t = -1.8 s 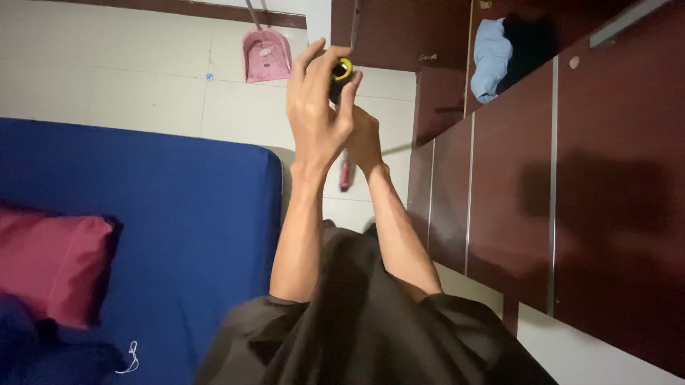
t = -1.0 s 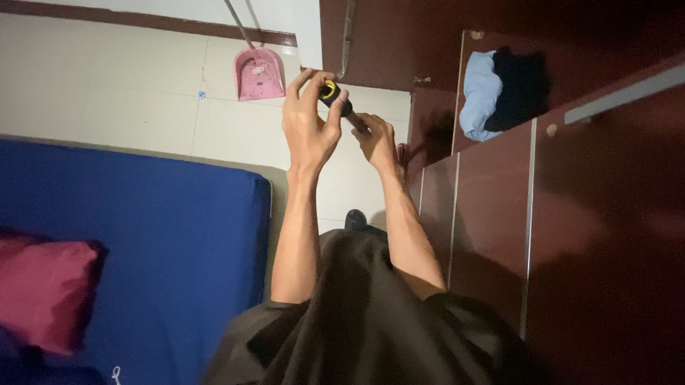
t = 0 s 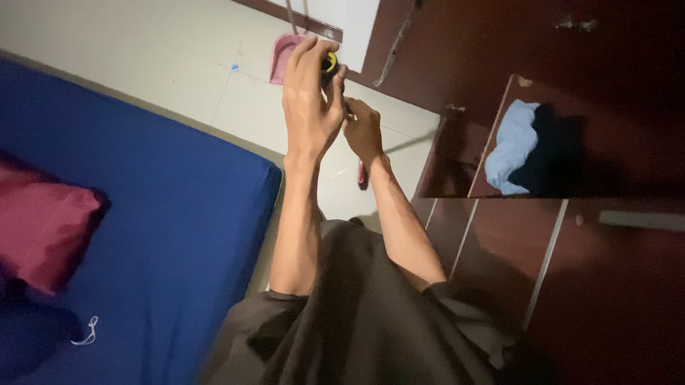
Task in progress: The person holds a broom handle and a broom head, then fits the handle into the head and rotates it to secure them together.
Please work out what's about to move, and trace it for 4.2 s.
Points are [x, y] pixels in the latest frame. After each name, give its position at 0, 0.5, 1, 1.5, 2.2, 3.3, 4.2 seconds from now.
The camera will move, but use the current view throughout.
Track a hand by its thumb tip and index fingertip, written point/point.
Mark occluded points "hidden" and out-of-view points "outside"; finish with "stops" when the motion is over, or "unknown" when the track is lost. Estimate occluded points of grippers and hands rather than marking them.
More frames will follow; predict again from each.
broom with red head and metal handle: [349, 111] [318, 101] [310, 91] [369, 66] [428, 29] [291, 45] [265, 59]
left hand: [337, 70]/[331, 47] [321, 53]/[314, 21] [306, 43]/[291, 14] [353, 22]/outside outside [259, 5]/outside [245, 21]/outside
right hand: [344, 111]/[338, 99] [308, 93]/[314, 80] [309, 88]/[310, 85] [360, 76]/[364, 62] [410, 46]/[414, 36] [281, 57]/[275, 46] [262, 62]/[253, 51]

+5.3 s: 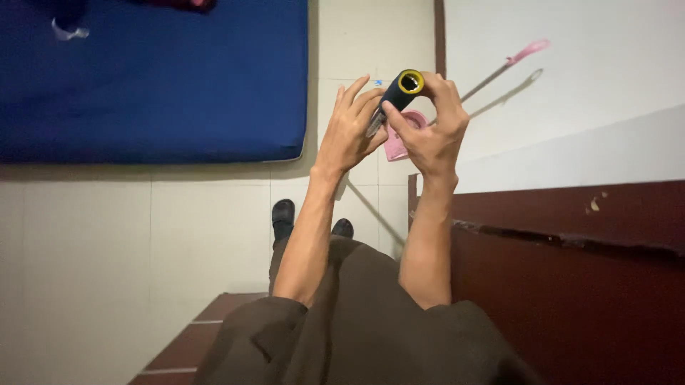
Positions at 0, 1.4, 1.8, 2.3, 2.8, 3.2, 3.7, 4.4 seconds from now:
broom with red head and metal handle: [374, 127] [125, 171] [79, 177] [99, 184] [172, 181] [221, 176] [216, 177] [133, 189]
left hand: [384, 128]/[383, 97] [156, 165]/[140, 142] [119, 174]/[104, 155] [137, 181]/[135, 162] [205, 176]/[208, 157] [254, 182]/[255, 153] [241, 174]/[238, 158] [165, 185]/[166, 170]
right hand: [386, 104]/[413, 78] [136, 151]/[127, 123] [79, 165]/[75, 140] [98, 176]/[90, 151] [177, 171]/[178, 146] [235, 160]/[238, 141] [218, 161]/[226, 145] [141, 177]/[146, 161]

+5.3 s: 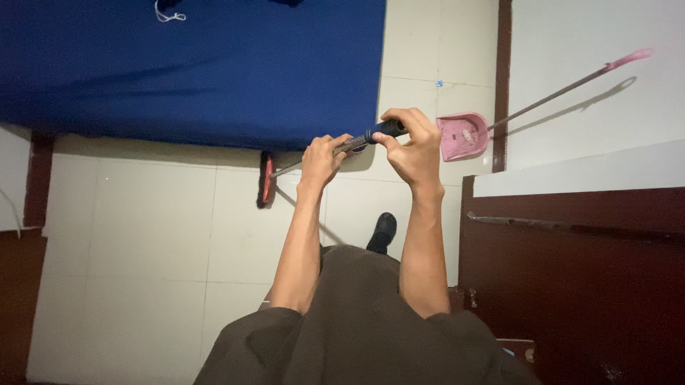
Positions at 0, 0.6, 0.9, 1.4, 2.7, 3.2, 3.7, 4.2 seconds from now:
broom with red head and metal handle: [336, 151] [385, 144] [375, 138] [312, 137] [302, 151] [353, 146] [406, 134] [430, 134]
left hand: [347, 154]/[349, 135] [396, 149]/[393, 137] [379, 146]/[379, 134] [325, 144]/[325, 129] [314, 160]/[315, 143] [358, 154]/[363, 134] [403, 140]/[401, 120] [428, 140]/[423, 123]
right hand: [375, 135]/[385, 118] [435, 120]/[443, 105] [422, 114]/[433, 101] [354, 118]/[364, 104] [333, 146]/[338, 131] [396, 145]/[403, 122] [455, 125]/[463, 102] [482, 115]/[496, 96]

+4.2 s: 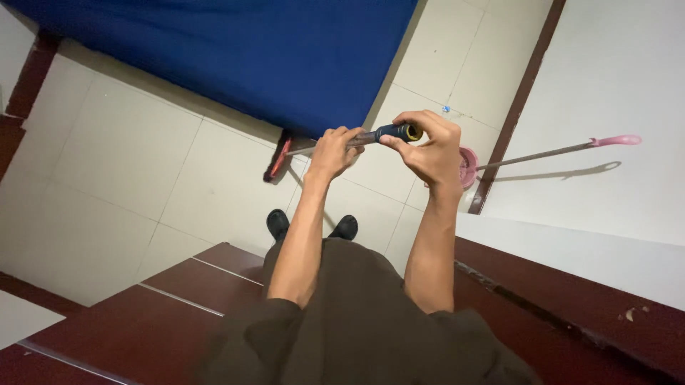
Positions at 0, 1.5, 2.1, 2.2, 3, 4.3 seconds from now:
broom with red head and metal handle: [347, 142] [163, 144] [216, 145] [237, 144] [342, 150] [228, 169]
left hand: [360, 150]/[360, 131] [201, 143]/[191, 136] [243, 147]/[244, 128] [261, 146]/[263, 126] [357, 145]/[359, 123] [249, 157]/[239, 153]
right hand: [381, 137]/[397, 122] [168, 121]/[169, 106] [233, 126]/[233, 111] [255, 127]/[257, 111] [375, 124]/[386, 113] [231, 133]/[232, 118]

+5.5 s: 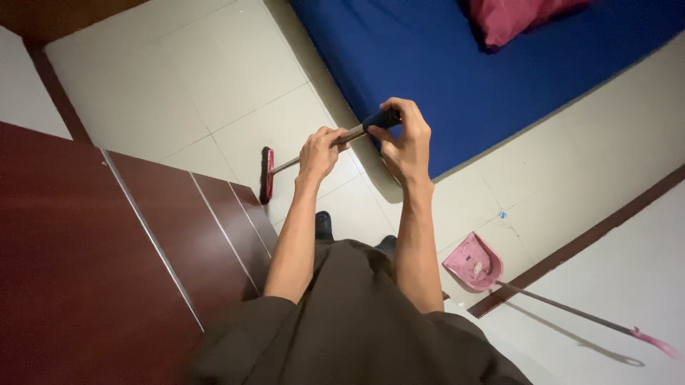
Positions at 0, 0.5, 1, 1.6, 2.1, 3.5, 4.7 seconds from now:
broom with red head and metal handle: [335, 140] [397, 159] [444, 165] [437, 161] [388, 150] [472, 180] [404, 199]
left hand: [344, 144]/[348, 136] [388, 162]/[401, 145] [444, 168]/[448, 149] [423, 164]/[431, 149] [378, 154]/[384, 136] [460, 179]/[462, 164] [394, 194]/[398, 180]
right hand: [373, 128]/[385, 106] [448, 157]/[459, 140] [506, 157]/[522, 134] [498, 147]/[517, 140] [437, 136]/[453, 127] [536, 174]/[560, 171] [462, 185]/[480, 185]

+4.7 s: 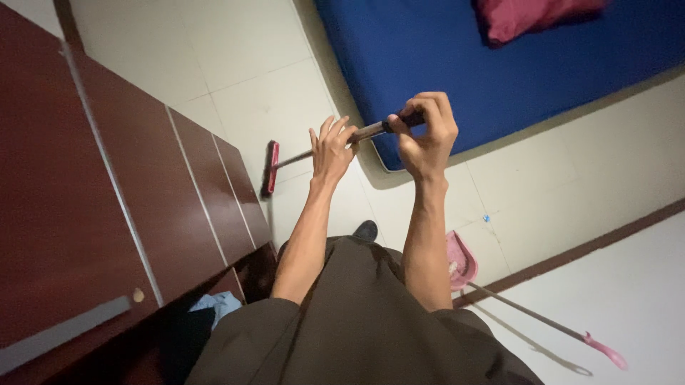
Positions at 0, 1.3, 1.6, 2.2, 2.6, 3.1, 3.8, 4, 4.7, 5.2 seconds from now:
broom with red head and metal handle: [349, 139] [297, 136] [318, 145] [385, 152] [402, 150] [366, 150] [336, 156] [344, 158] [411, 161] [440, 169]
left hand: [352, 146]/[356, 132] [317, 141]/[314, 127] [339, 147]/[336, 138] [398, 155]/[394, 140] [406, 153]/[404, 140] [369, 151]/[368, 142] [345, 160]/[343, 146] [356, 158]/[351, 146] [419, 163]/[412, 149] [439, 170]/[438, 157]
right hand: [393, 116]/[405, 112] [315, 117]/[323, 86] [349, 127]/[355, 107] [430, 138]/[441, 121] [444, 132]/[460, 125] [408, 133]/[423, 127] [374, 142]/[383, 134] [386, 143]/[393, 135] [464, 149]/[479, 147] [498, 156]/[519, 153]

